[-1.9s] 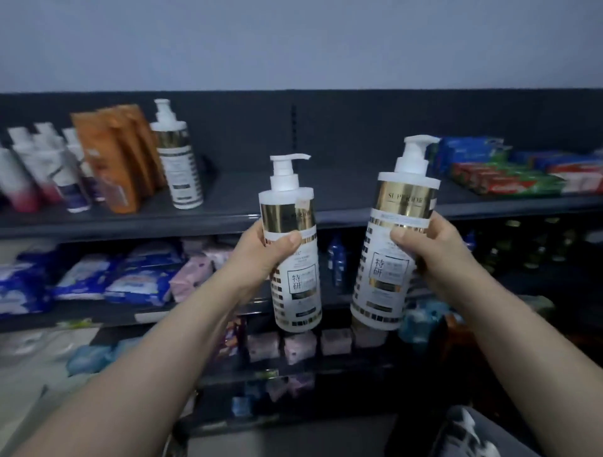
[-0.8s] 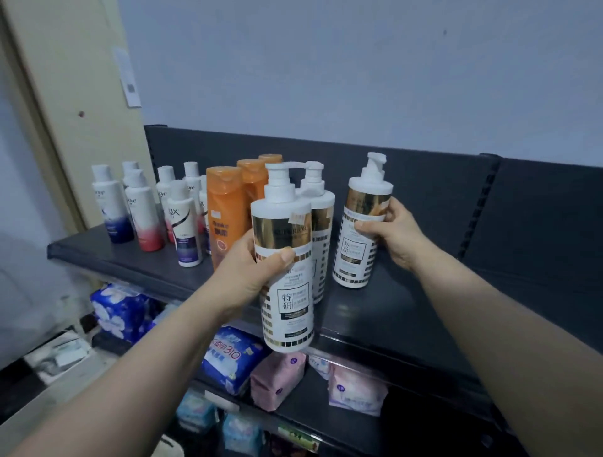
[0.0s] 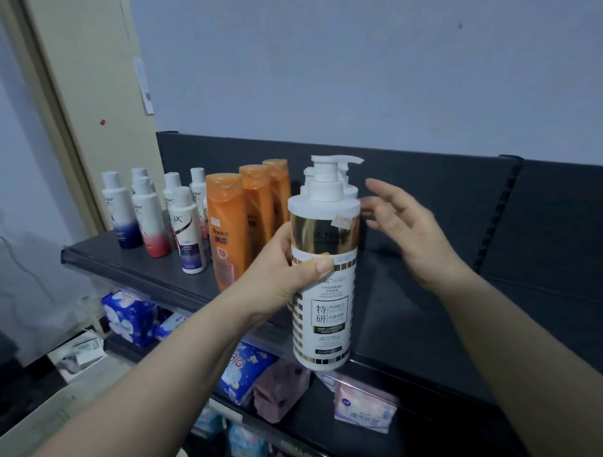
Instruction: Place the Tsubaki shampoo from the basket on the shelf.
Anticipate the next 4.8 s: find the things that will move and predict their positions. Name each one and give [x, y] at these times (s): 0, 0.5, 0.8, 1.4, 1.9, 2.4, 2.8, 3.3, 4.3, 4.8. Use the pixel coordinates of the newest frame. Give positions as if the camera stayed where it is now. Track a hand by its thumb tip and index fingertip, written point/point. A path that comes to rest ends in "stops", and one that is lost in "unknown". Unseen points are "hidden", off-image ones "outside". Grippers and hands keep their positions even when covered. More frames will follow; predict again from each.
white and gold pump bottle: [324, 275] [423, 249] [399, 226] [361, 218] [359, 216] [359, 214] [359, 214] [359, 214] hidden hidden
left hand: [338, 263]/[326, 227] [382, 227]/[363, 204] [311, 241]/[277, 205] [325, 270]/[284, 228] [326, 274]/[294, 234] [321, 277]/[293, 240] [321, 279]/[291, 241] [321, 280]/[273, 228] outside unknown
right hand: [369, 203]/[365, 184] [421, 204]/[428, 174] [394, 201]/[411, 175] [351, 193]/[364, 175] [360, 221]/[368, 199] [323, 256]/[334, 227] [354, 228]/[372, 206] [362, 240]/[380, 215] unknown

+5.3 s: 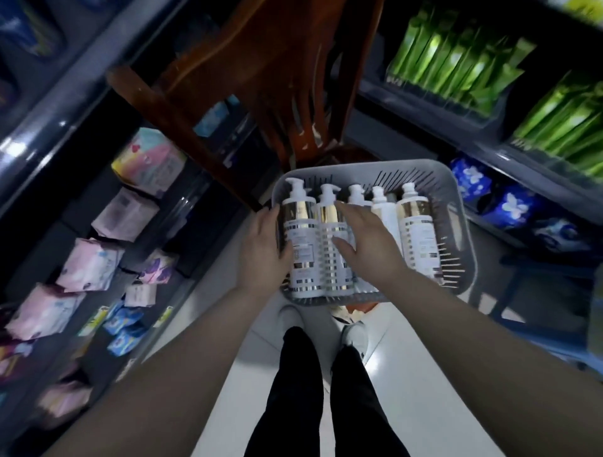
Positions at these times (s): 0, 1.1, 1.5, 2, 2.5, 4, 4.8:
white and gold pump bottle: [303, 245] [309, 244] [299, 236] [276, 234] [275, 236] hidden hidden
left hand: [293, 236]/[280, 204] [288, 234]/[270, 203] [314, 233]/[293, 210] [285, 227]/[267, 204] [284, 230]/[266, 206] unknown
right hand: [336, 239]/[338, 204] [284, 205]/[309, 183] [340, 186]/[345, 179] [313, 221]/[344, 203] [309, 230]/[326, 212] unknown

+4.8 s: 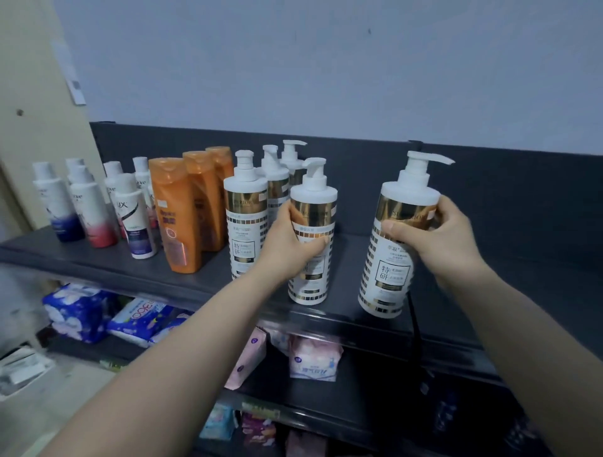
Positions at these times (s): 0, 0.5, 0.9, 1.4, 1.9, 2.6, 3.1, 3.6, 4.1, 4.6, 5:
white and gold pump bottle: [311, 241] [297, 239] [299, 239] [301, 239] [296, 230] stops
white and gold pump bottle: [396, 247] [355, 226] [335, 221] [323, 215] [325, 220] stops
left hand: [325, 240]/[307, 212] [316, 240]/[284, 194] [316, 248]/[288, 209] [316, 251]/[280, 212] [317, 272]/[288, 227] outside outside outside outside outside outside
right hand: [382, 227]/[405, 198] [338, 206]/[360, 183] [323, 227]/[336, 196] [311, 236]/[316, 210] [349, 249]/[358, 219] outside unknown

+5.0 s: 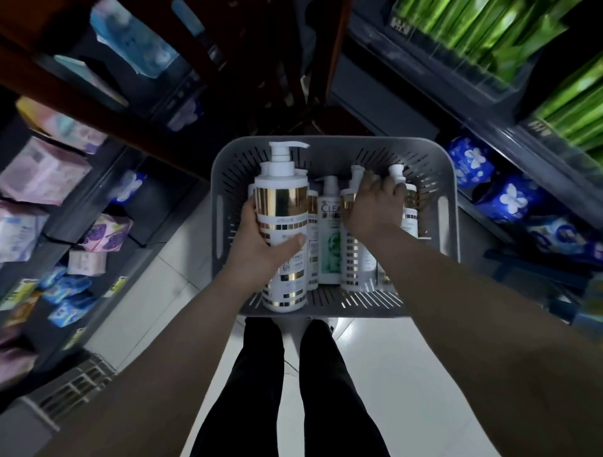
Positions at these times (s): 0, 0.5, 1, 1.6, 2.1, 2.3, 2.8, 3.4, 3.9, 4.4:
white and gold pump bottle: [283, 237] [268, 237] [253, 235] hidden hidden hidden hidden hidden hidden hidden
white and gold pump bottle: [358, 237] [357, 239] [343, 233] hidden hidden hidden hidden hidden hidden hidden
left hand: [301, 236]/[271, 193] [285, 238]/[253, 194] [270, 240]/[237, 193] unknown
right hand: [344, 206]/[373, 170] [335, 207]/[367, 178] [315, 209]/[339, 169] unknown

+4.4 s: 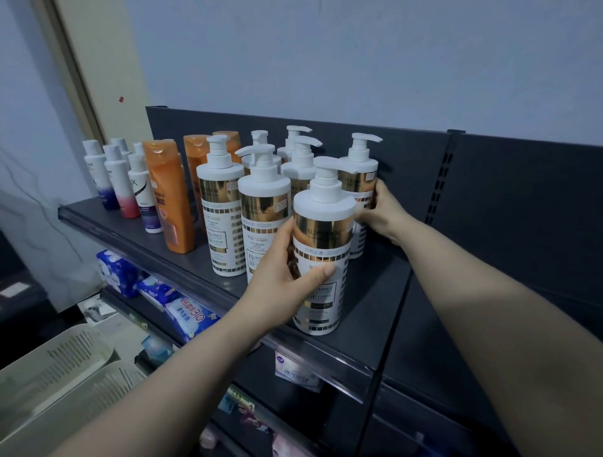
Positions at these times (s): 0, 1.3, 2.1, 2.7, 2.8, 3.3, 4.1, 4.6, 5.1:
white and gold pump bottle: [322, 259] [341, 255] stops
white and gold pump bottle: [356, 203] [322, 169] stops
left hand: [334, 264]/[309, 220] [342, 280]/[332, 228] [309, 325]/[315, 273] outside outside unknown
right hand: [344, 214]/[361, 183] [330, 259]/[350, 216] [362, 298]/[414, 263] outside unknown

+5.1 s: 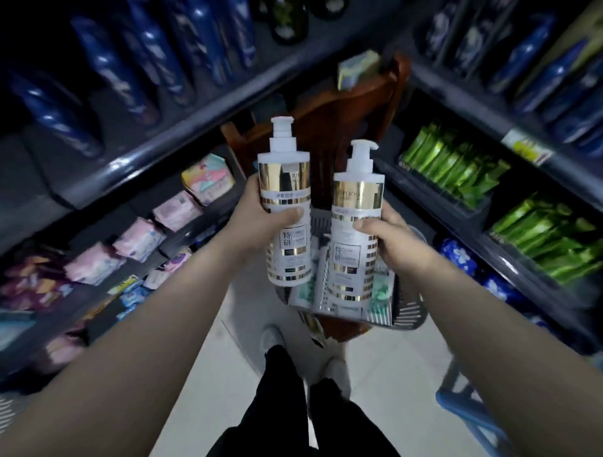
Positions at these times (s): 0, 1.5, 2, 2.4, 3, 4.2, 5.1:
white and gold pump bottle: [286, 215] outside outside outside outside outside outside
white and gold pump bottle: [355, 236] outside outside outside outside stops

